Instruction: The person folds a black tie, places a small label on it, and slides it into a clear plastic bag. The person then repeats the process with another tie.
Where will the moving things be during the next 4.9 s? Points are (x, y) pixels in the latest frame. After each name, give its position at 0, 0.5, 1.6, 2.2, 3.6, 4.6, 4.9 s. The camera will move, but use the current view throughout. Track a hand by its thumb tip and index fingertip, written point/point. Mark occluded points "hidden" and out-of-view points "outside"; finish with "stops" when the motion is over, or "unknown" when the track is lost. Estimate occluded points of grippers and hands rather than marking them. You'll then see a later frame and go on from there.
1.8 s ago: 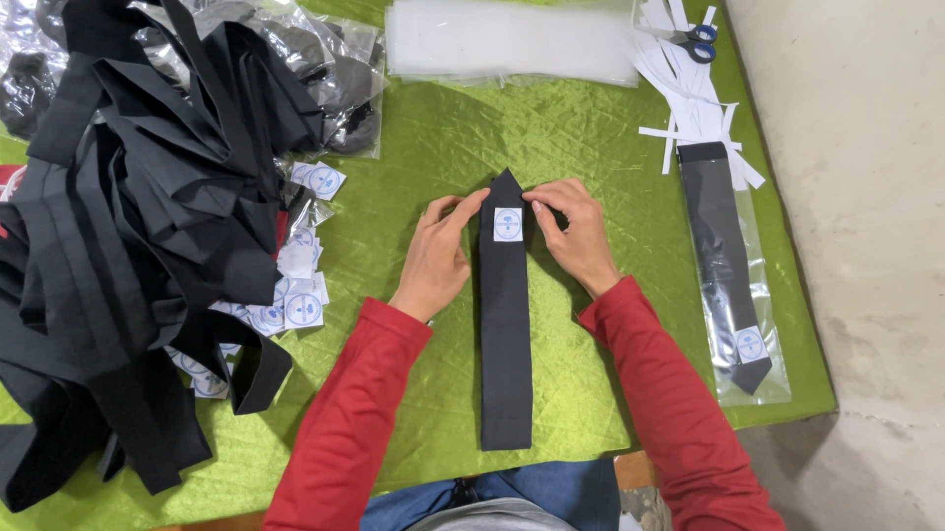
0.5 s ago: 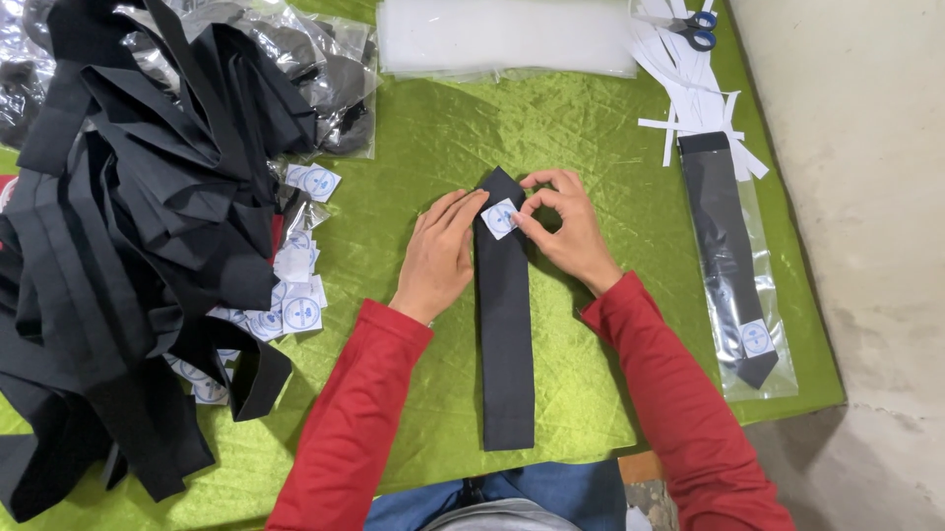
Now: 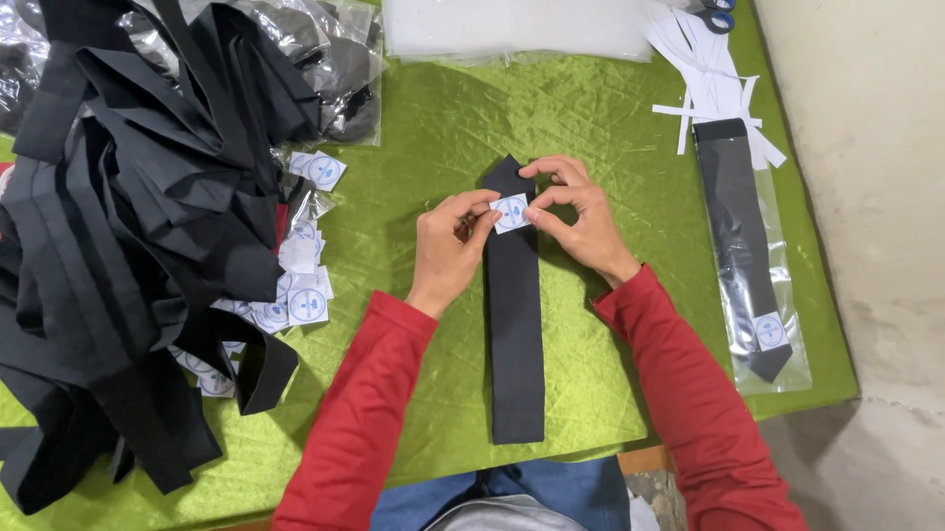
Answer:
small white label with blue logo: (511, 212) (508, 230) (508, 217) (508, 217) (507, 225) (498, 231) (498, 231)
left hand: (496, 212)/(497, 196) (503, 212)/(514, 193) (480, 205)/(486, 194) (448, 237)/(481, 193) (431, 234)/(475, 180) (407, 191)/(419, 160) (402, 195)/(418, 171)
right hand: (523, 214)/(526, 214) (519, 219)/(522, 219) (531, 196)/(540, 202) (536, 203)/(530, 193) (493, 296)/(467, 254) (556, 247)/(538, 208) (589, 150)/(585, 142)

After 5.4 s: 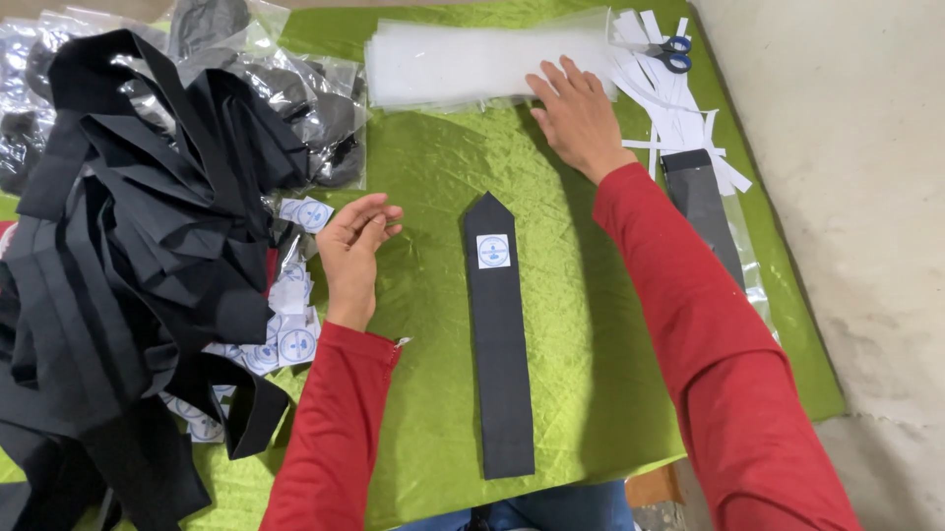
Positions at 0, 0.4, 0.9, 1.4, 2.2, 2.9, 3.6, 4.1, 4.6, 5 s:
clear plastic bag: hidden (498, 67) (507, 72) (514, 108) (472, 164) (482, 181) (421, 137) (423, 137) (431, 132) (419, 134)
left hand: (384, 216)/(387, 197) (385, 214)/(389, 196) (386, 216)/(390, 196) (400, 225)/(402, 199) (464, 194)/(435, 150) (470, 230)/(446, 128) (445, 188)/(400, 131) (450, 190)/(415, 139) (474, 210)/(431, 157) (478, 211)/(432, 159)
right hand: (535, 112)/(533, 79) (520, 96)/(530, 95) (514, 100)/(516, 103) (527, 146)/(520, 137) (509, 144)/(504, 142) (495, 114)/(479, 99) (492, 150)/(479, 127) (497, 191)/(500, 189) (501, 182)/(513, 193) (491, 181)/(506, 195)

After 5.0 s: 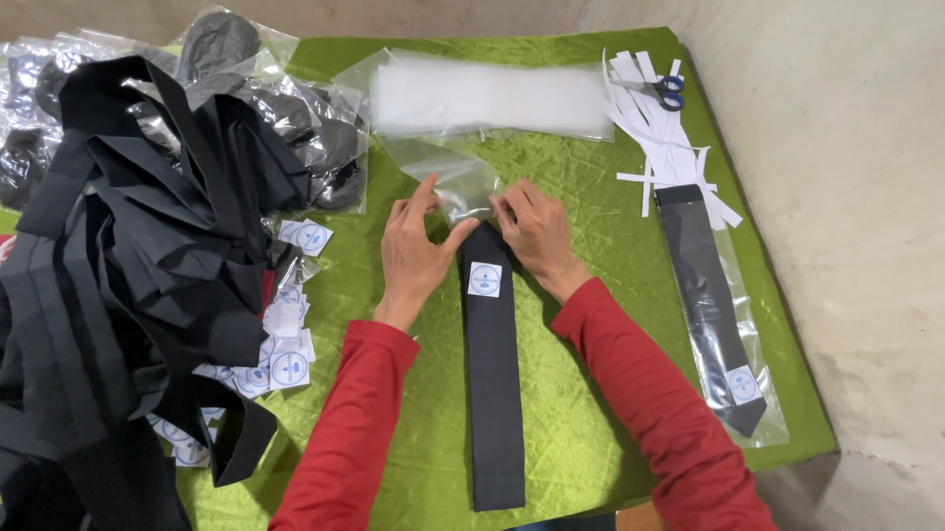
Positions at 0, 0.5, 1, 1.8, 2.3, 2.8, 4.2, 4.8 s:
clear plastic bag: (424, 152) (425, 151) (429, 151) (439, 149) stops
left hand: (478, 227)/(435, 176) (475, 226)/(437, 172) (465, 221)/(437, 168) (453, 241)/(441, 175) (455, 220)/(448, 175) (469, 238)/(441, 177) (454, 222)/(444, 175) (457, 218)/(443, 171)

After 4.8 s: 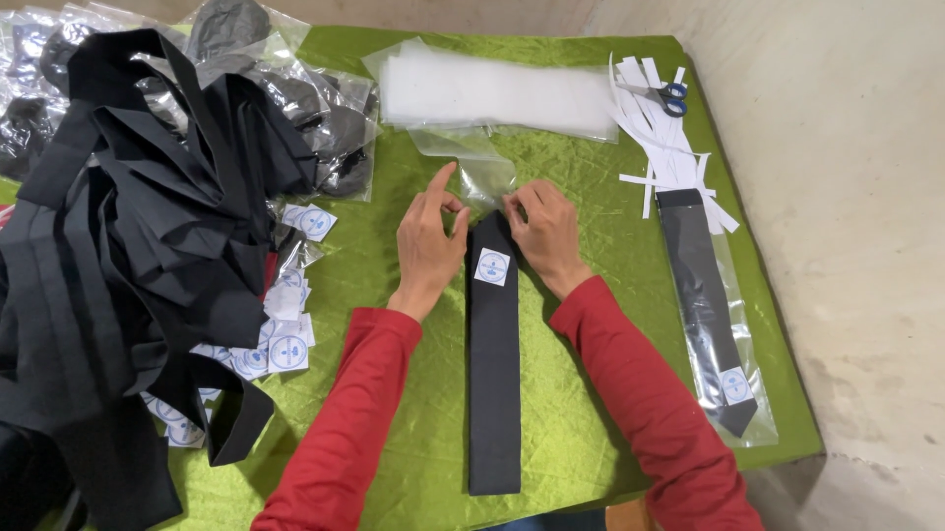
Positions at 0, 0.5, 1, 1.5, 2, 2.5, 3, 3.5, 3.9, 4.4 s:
clear plastic bag: (450, 139) (453, 139) (455, 136) (482, 147) (490, 147) (480, 145) (486, 146) (479, 151) (473, 150) (468, 156)
left hand: (464, 214)/(453, 167) (462, 222)/(462, 172) (460, 220)/(462, 170) (466, 233)/(470, 181) (466, 243)/(475, 190) (471, 241)/(480, 192) (469, 247)/(480, 198) (464, 260)/(465, 191) (463, 213)/(429, 185) (479, 230)/(440, 181)
right hand: (506, 198)/(515, 208) (504, 206)/(514, 206) (506, 207)/(518, 208) (509, 260)/(533, 256) (505, 255)/(525, 237) (509, 253)/(529, 233) (512, 255)/(529, 235) (511, 251)/(513, 238) (510, 251)/(508, 242) (507, 255)/(505, 245)

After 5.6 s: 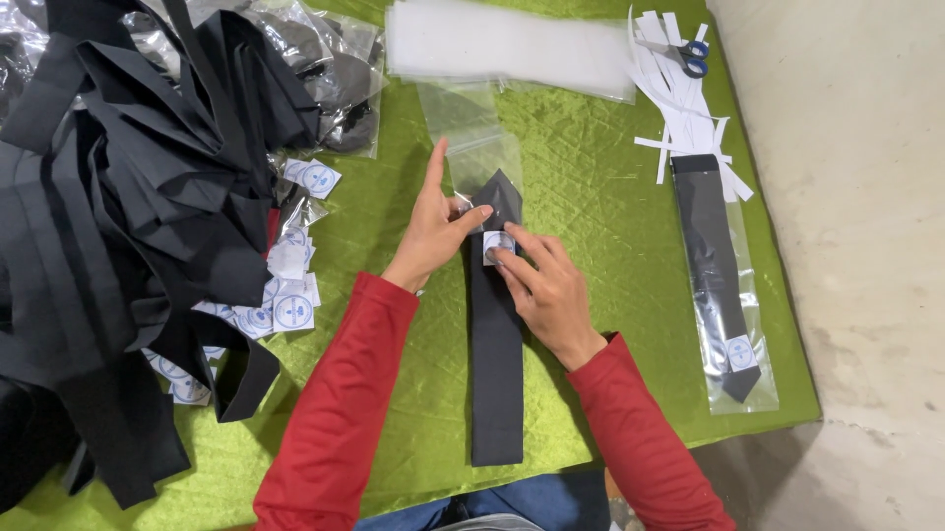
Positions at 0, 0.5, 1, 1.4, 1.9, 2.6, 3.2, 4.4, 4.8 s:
folded black tie: (496, 322) (496, 317) (495, 318) (497, 314) (501, 310) (498, 309) (495, 334) (470, 303) (467, 293)
small white label with blue logo: (499, 248) (496, 249) (494, 251) (492, 247) (495, 244) (479, 234) (470, 256) (449, 231) (447, 222)
clear plastic bag: (472, 130) (466, 126) (459, 127) (457, 130) (461, 140) (440, 142) (434, 176) (457, 271) (459, 274)
left hand: (480, 211)/(438, 143) (484, 199)/(450, 168) (485, 189)/(476, 169) (491, 192)/(486, 173) (505, 228)/(497, 205) (490, 240)/(476, 207) (477, 277)/(438, 241) (486, 372)/(447, 334) (488, 378)/(447, 340)
right hand: (502, 263)/(496, 254) (510, 274)/(527, 260) (512, 271)/(537, 285) (512, 268)/(537, 286) (516, 260)/(541, 279) (522, 346)/(540, 338) (510, 424)/(518, 376) (502, 445)/(524, 407) (498, 428)/(523, 398)

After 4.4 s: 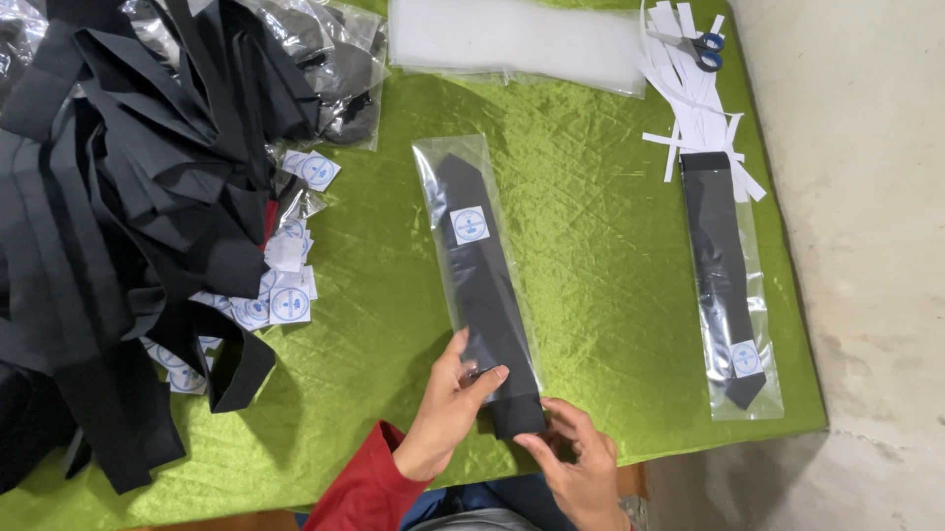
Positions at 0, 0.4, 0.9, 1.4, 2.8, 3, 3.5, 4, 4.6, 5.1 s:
folded black tie: (489, 298) (486, 288) (481, 282) (479, 281) (481, 284) (480, 284) (479, 279) (479, 278) (497, 277) (691, 259)
small white label with blue logo: (470, 224) (468, 216) (466, 210) (463, 209) (467, 212) (466, 212) (461, 211) (462, 209) (462, 205) hidden
clear plastic bag: (477, 265) (478, 269) (478, 267) (477, 269) (478, 270) (477, 269) (474, 263) (474, 263) (488, 258) (654, 264)
left hand: (504, 368)/(464, 329) (506, 374)/(464, 334) (504, 370)/(465, 330) (505, 370)/(472, 337) (507, 372)/(467, 339) (507, 373)/(470, 340) (502, 371)/(470, 336) (500, 372)/(468, 340) (537, 366)/(513, 326) (605, 305)/(602, 197)
right hand: (518, 441)/(541, 404) (515, 424)/(540, 395) (510, 423)/(532, 400) (528, 408)/(519, 397) (548, 398)/(520, 383) (546, 394)/(522, 383) (515, 404)/(510, 384) (523, 396)/(510, 380) (558, 351)/(584, 328) (738, 230)/(768, 120)

